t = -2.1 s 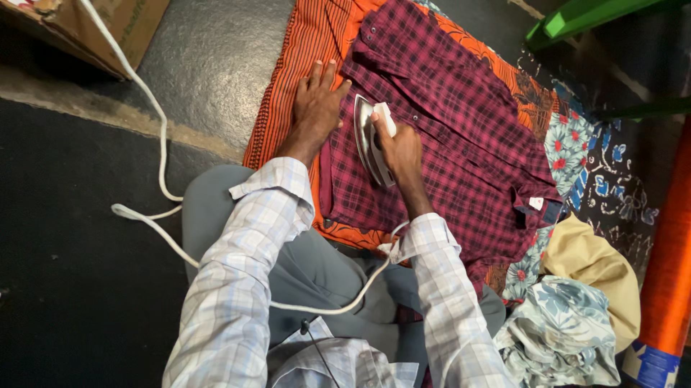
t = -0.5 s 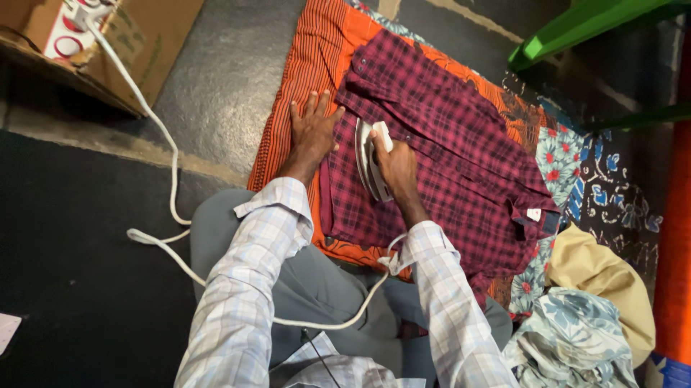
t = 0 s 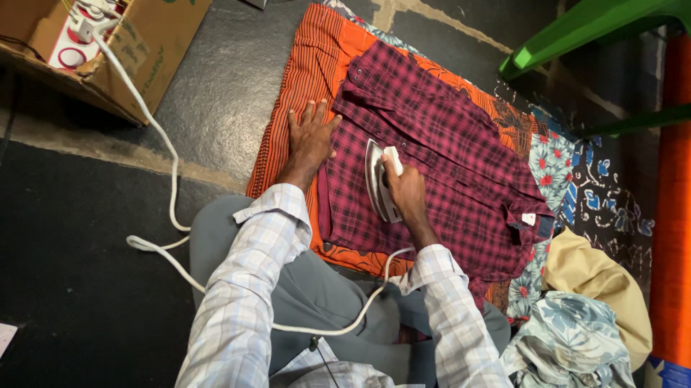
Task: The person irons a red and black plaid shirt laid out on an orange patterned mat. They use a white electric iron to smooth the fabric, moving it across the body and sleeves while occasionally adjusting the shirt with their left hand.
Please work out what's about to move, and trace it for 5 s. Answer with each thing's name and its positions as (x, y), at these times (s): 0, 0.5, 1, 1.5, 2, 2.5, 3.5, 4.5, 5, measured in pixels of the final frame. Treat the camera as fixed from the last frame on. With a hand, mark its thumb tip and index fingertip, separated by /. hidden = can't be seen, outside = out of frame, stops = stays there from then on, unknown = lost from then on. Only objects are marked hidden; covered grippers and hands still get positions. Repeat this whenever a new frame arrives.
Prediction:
white electric iron: (384, 180) (381, 172) (390, 185) (389, 179) (388, 180) (399, 204) (414, 225) (411, 236) (402, 233)
left hand: (334, 158)/(340, 116) (335, 158)/(340, 117) (335, 158)/(341, 115) (335, 157)/(341, 116) (335, 158)/(341, 116) (335, 156)/(343, 115) (338, 182)/(324, 186) (326, 229)/(316, 235) (323, 232)/(313, 233)
right hand: (385, 156)/(395, 178) (383, 146)/(389, 166) (393, 161)/(396, 187) (391, 154)/(396, 179) (389, 156)/(396, 179) (401, 183)/(405, 204) (415, 204)/(418, 220) (404, 222)/(407, 216) (398, 213)/(405, 225)

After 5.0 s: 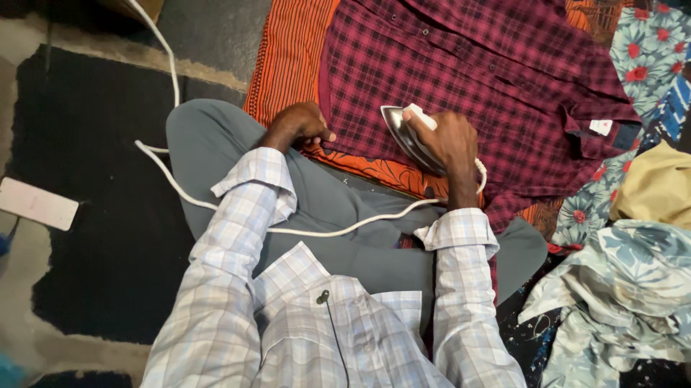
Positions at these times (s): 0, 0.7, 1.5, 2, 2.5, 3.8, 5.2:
white electric iron: (416, 140) (375, 139) (356, 133) (405, 152) (402, 152) (353, 142) (364, 143)
left hand: (333, 139)/(322, 140) (330, 144)/(315, 146) (329, 144)/(315, 147) (322, 143)/(318, 146) (324, 142)/(320, 145) (318, 145)/(316, 147) (315, 146)/(314, 150)
right hand: (408, 114)/(423, 132) (360, 121)/(384, 134) (340, 121)/(373, 123) (392, 146)/(420, 146) (389, 146)/(415, 143) (335, 133)/(365, 134) (350, 129)/(378, 142)

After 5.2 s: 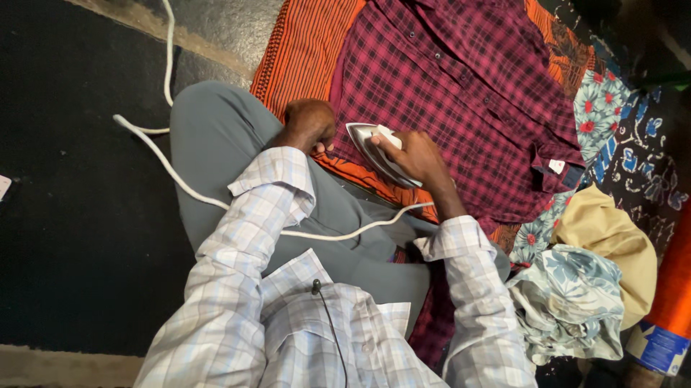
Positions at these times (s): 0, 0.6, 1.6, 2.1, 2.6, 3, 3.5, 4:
white electric iron: (383, 153) (361, 128) (403, 144) (376, 122) (364, 111) (371, 123) (383, 138) (374, 120)
right hand: (376, 138)/(394, 153) (353, 101)/(369, 120) (399, 124)/(413, 145) (368, 97)/(387, 115) (355, 84)/(376, 106) (363, 99)/(382, 120) (375, 118)/(392, 137) (369, 93)/(386, 106)

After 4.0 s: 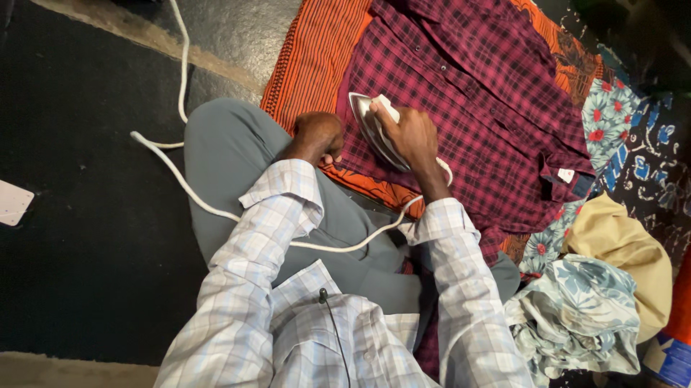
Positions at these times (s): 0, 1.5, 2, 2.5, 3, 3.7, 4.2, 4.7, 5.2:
white electric iron: (379, 131) (414, 165) (413, 152) (418, 145) (426, 153) (428, 153) (437, 153) (434, 159) (432, 144)
left hand: (333, 158)/(332, 163) (332, 161)/(330, 163) (336, 160)/(332, 162) (343, 161)/(335, 161) (342, 159)/(333, 158) (383, 138)/(369, 120) (379, 156)/(400, 88) (371, 157)/(392, 88) (372, 157)/(391, 79)
right hand: (375, 106)/(390, 118) (411, 144)/(423, 163) (414, 128)/(422, 149) (416, 121)/(425, 147) (426, 133)/(433, 159) (425, 148)/(440, 136) (441, 146)/(458, 121) (437, 151)/(441, 122) (438, 134)/(448, 106)

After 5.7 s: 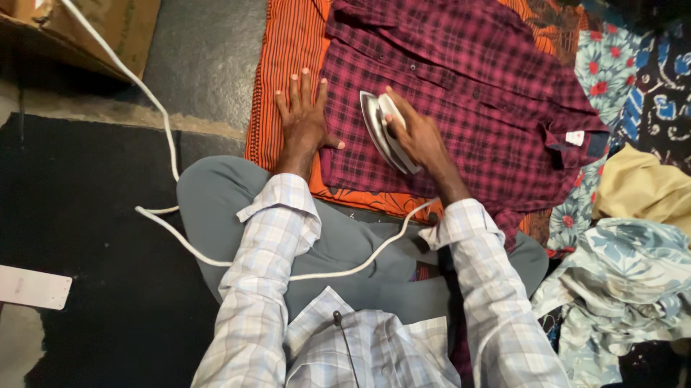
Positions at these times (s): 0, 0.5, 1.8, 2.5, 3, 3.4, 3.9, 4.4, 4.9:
white electric iron: (389, 133) (379, 144) (355, 116) (357, 135) (342, 110) (339, 102) (345, 127) (342, 133) (336, 118)
left hand: (342, 150)/(322, 77) (333, 142)/(316, 76) (330, 143)/(316, 76) (327, 140)/(313, 75) (326, 136)/(310, 76) (329, 120)/(308, 75) (333, 109)/(306, 74) (321, 105)/(304, 73) (308, 103)/(294, 72)
right hand: (389, 115)/(392, 87) (382, 130)/(385, 102) (353, 97)/(358, 69) (356, 119)/(360, 90) (340, 87)/(345, 58) (338, 80)/(344, 50) (343, 110)/(345, 81) (341, 119)/(345, 90) (335, 100)/(337, 70)

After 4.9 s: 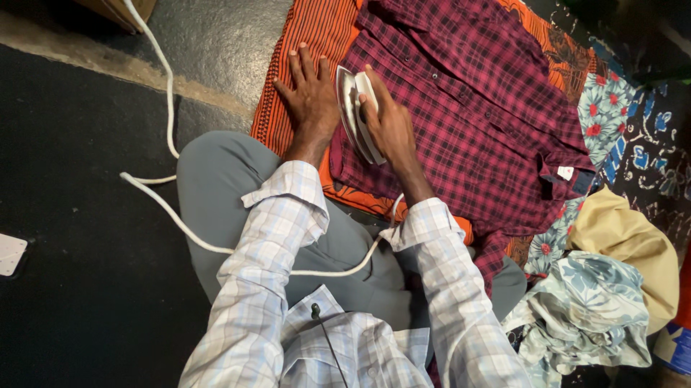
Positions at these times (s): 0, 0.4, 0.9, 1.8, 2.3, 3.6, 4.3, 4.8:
white electric iron: (360, 114) (353, 104) (363, 126) (364, 113) (357, 95) (370, 110) (368, 105) (388, 124)
left hand: (329, 91)/(320, 56) (326, 89)/(319, 58) (325, 96)/(319, 58) (323, 94)/(320, 57) (325, 93)/(321, 58) (341, 102)/(321, 59) (333, 104)/(320, 59) (338, 97)/(322, 49)
right hand: (364, 96)/(372, 65) (355, 83)/(363, 51) (366, 110)/(372, 78) (368, 91)/(377, 60) (362, 71)/(371, 41) (375, 91)/(385, 61) (373, 83)/(383, 53) (393, 106)/(404, 77)

